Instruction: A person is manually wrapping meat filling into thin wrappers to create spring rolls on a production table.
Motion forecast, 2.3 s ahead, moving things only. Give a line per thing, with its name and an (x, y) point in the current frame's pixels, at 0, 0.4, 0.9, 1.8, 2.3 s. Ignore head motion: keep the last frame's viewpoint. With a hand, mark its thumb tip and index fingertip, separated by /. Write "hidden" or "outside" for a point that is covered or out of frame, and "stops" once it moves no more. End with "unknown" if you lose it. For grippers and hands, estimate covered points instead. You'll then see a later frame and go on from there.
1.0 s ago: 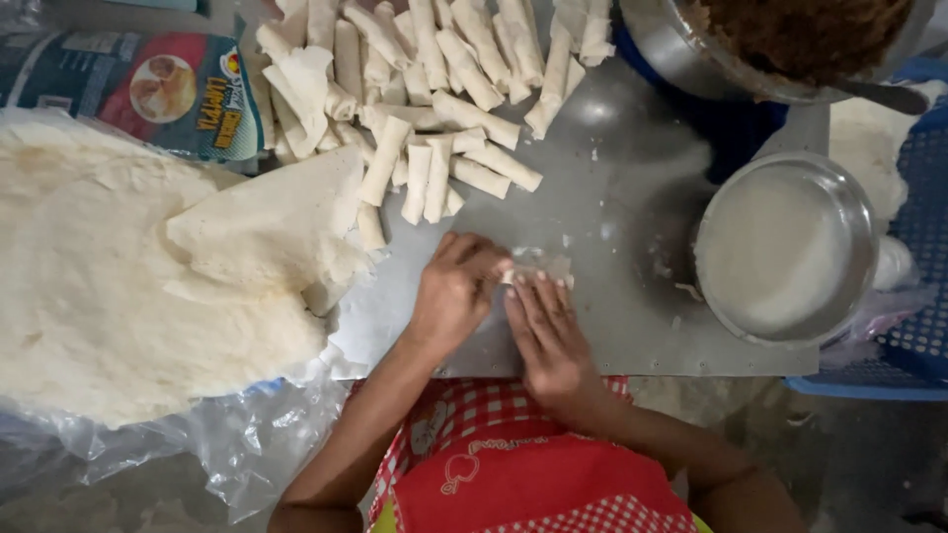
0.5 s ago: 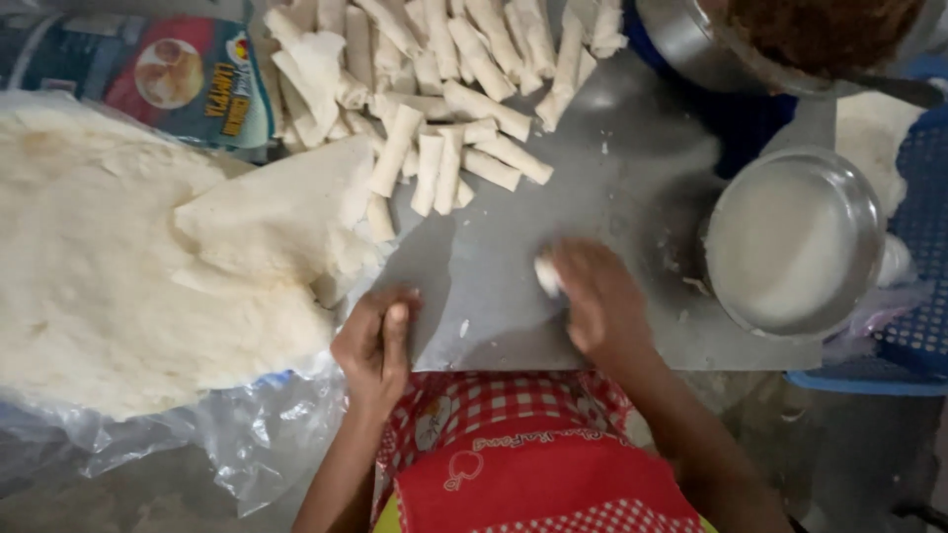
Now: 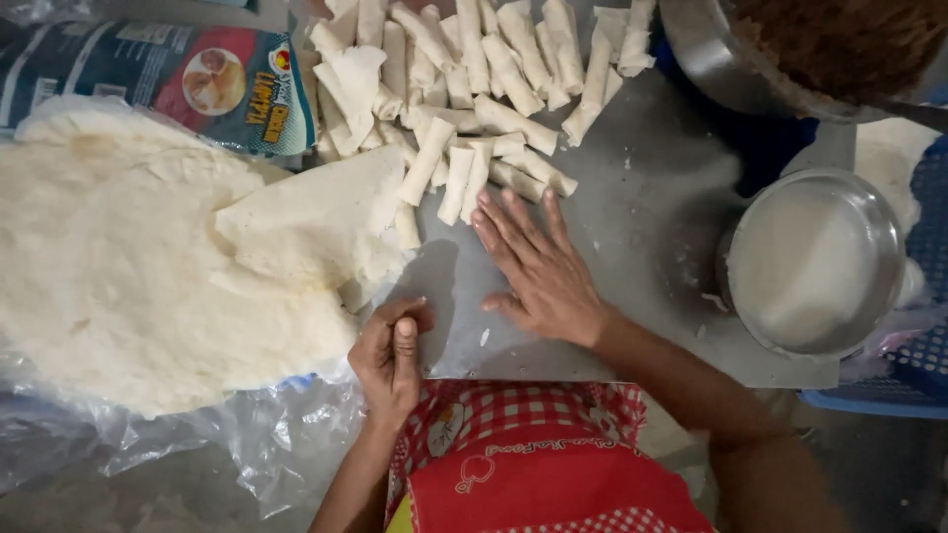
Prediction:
rolled spring roll: (557, 271) (548, 258) (523, 67) stops
thin white wrapper sheet: (315, 216) (320, 203) (320, 205) (522, 309) (648, 309)
left hand: (405, 315)/(423, 299) (383, 252)/(352, 218) (395, 251)/(368, 247) (485, 248)/(497, 224) (555, 317)/(597, 313)
right hand: (481, 312)/(476, 215) (548, 277)/(558, 253) (504, 315)/(494, 262) (586, 286)/(582, 274) (710, 354)/(709, 358)

